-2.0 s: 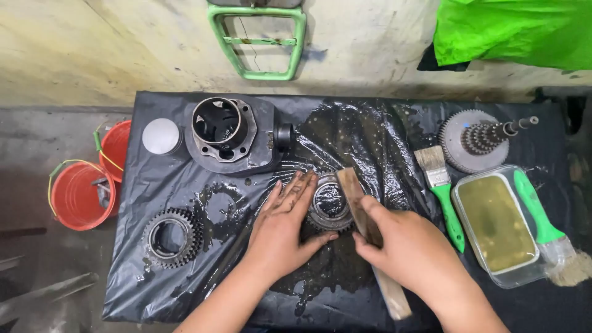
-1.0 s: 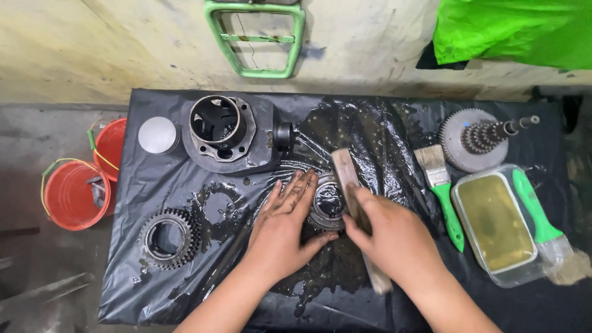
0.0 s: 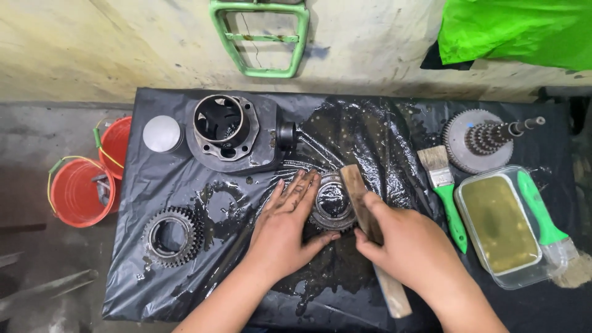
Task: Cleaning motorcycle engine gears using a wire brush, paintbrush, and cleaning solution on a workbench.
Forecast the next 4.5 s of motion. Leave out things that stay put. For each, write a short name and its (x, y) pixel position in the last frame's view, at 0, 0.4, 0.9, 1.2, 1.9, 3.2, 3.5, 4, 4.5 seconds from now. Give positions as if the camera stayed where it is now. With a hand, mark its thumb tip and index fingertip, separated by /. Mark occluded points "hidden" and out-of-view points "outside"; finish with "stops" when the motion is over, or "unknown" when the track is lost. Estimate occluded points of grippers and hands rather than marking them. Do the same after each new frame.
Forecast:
wooden wire brush: (375, 240) (373, 242) (367, 222) (379, 243) (377, 243) (373, 246) (373, 244) (372, 251) (368, 246)
right hand: (357, 237)/(366, 203) (358, 240)/(369, 200) (348, 219)/(357, 200) (362, 241)/(366, 207) (356, 241)/(361, 210) (357, 244)/(361, 204) (354, 241)/(357, 201) (358, 246)/(362, 209) (360, 246)/(363, 206)

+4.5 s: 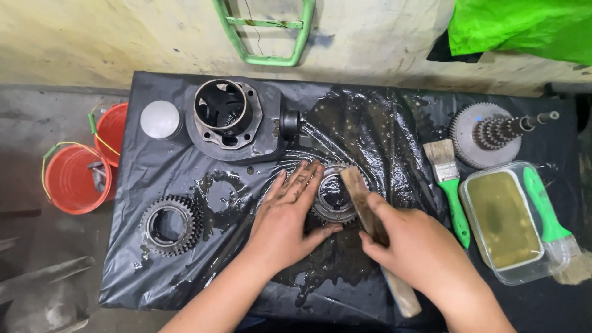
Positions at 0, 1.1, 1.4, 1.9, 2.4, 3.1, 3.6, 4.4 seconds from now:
wooden wire brush: (379, 240) (430, 223) (425, 206) (392, 171) (392, 171) (403, 187) (409, 197) (400, 200)
left hand: (343, 229)/(321, 165) (341, 228)/(322, 164) (342, 230)/(322, 165) (338, 230)/(327, 167) (344, 236)/(320, 165) (346, 241)/(322, 170) (343, 240)/(327, 170) (343, 240)/(344, 196)
right hand: (363, 239)/(367, 198) (419, 219)/(414, 192) (424, 211)/(417, 187) (357, 204)/(379, 196) (353, 191)/(373, 182) (348, 190)/(353, 168) (404, 209)/(426, 193) (394, 219)/(393, 193)

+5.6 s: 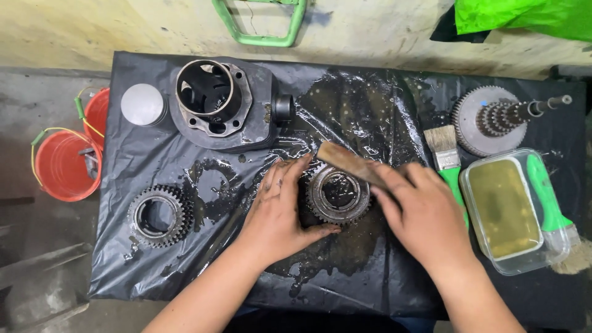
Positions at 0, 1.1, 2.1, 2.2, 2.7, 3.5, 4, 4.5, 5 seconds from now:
wooden wire brush: (381, 178) (384, 179) (396, 188) (402, 192) (373, 168) (337, 162) (347, 148) (341, 153) (319, 171)
left hand: (336, 235)/(306, 158) (336, 230)/(334, 209) (332, 231)/(332, 206) (332, 231)/(332, 206) (325, 228)/(342, 210) (326, 237)/(366, 220) (334, 239)/(366, 215) (332, 240)/(367, 217) (334, 240)/(362, 223)
right hand: (375, 193)/(378, 165) (373, 196)/(367, 166) (393, 201)/(388, 175) (402, 202)/(393, 173) (369, 180)/(357, 154) (313, 153)/(328, 158) (334, 128)/(348, 139) (333, 137)/(348, 143) (313, 153)/(328, 167)

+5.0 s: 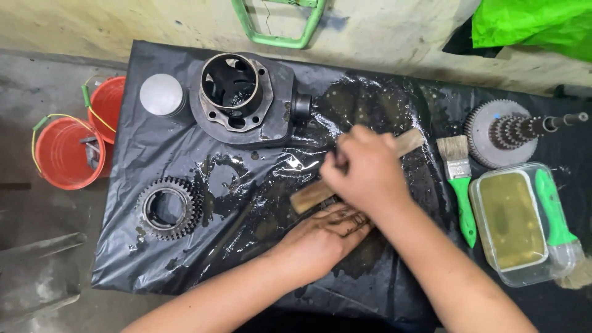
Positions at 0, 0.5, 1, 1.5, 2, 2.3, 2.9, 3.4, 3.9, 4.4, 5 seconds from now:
wooden wire brush: (357, 171) (387, 151) (389, 152) (373, 161) (361, 170) (366, 165) (391, 148) (362, 167) (372, 155) (400, 141) (359, 164)
left hand: (342, 243)/(372, 228) (344, 241)/(377, 220) (351, 244)/(390, 239) (342, 245)/(378, 227) (337, 243)/(374, 228) (341, 243)/(376, 227) (346, 240)/(381, 220) (340, 242)/(376, 227) (345, 244)/(381, 223) (347, 240)/(382, 219) (341, 240)/(374, 226)
right hand: (328, 155)/(341, 170) (364, 133)/(377, 144) (364, 132)/(378, 145) (341, 143)/(357, 157) (331, 154)/(345, 164) (336, 152)/(351, 162) (364, 127)/(377, 142) (330, 156)/(347, 165) (337, 142)/(356, 151) (371, 121)/(387, 133) (327, 153)/(342, 156)

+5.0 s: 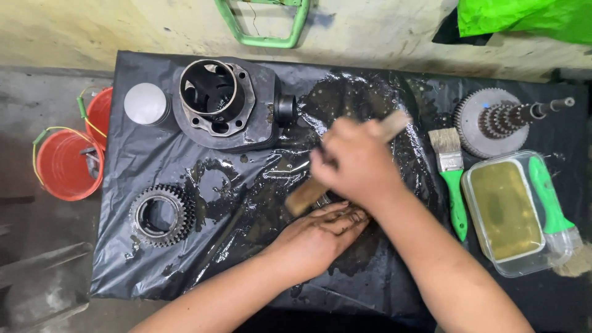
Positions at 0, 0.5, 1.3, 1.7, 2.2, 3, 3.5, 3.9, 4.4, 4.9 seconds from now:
wooden wire brush: (348, 162) (377, 135) (367, 149) (387, 133) (356, 158) (362, 156) (388, 144) (375, 153) (400, 136) (379, 151)
flat steel ring gear: (333, 194) (338, 187) (340, 189) (339, 187) (337, 192) (340, 189) stops
right hand: (314, 153)/(331, 155) (343, 124)/(362, 133) (331, 146)/(344, 147) (357, 120)/(373, 126) (322, 152)/(334, 151) (335, 146)/(348, 151) (359, 129)/(373, 142) (342, 147)/(354, 147) (374, 119)/(388, 131) (349, 141)/(361, 146)

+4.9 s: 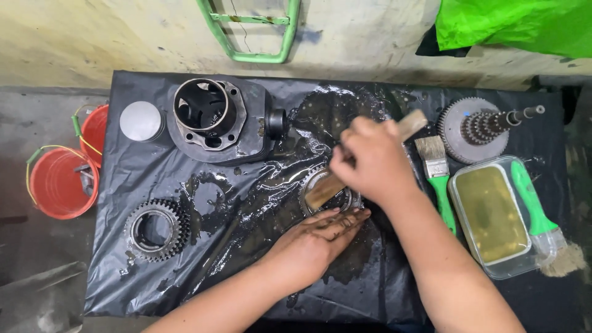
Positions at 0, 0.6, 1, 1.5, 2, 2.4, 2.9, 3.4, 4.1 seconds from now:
wooden wire brush: (366, 159) (375, 150) (365, 160) (374, 150) (376, 149) (368, 156) (405, 135) (404, 161) (427, 181)
right hand: (337, 151)/(349, 155) (349, 139)/(362, 145) (338, 153)/(349, 155) (348, 138)/(359, 144) (349, 135)/(364, 143) (340, 145)/(353, 150) (381, 112)/(394, 128) (383, 115)/(397, 108) (438, 130)/(386, 163)

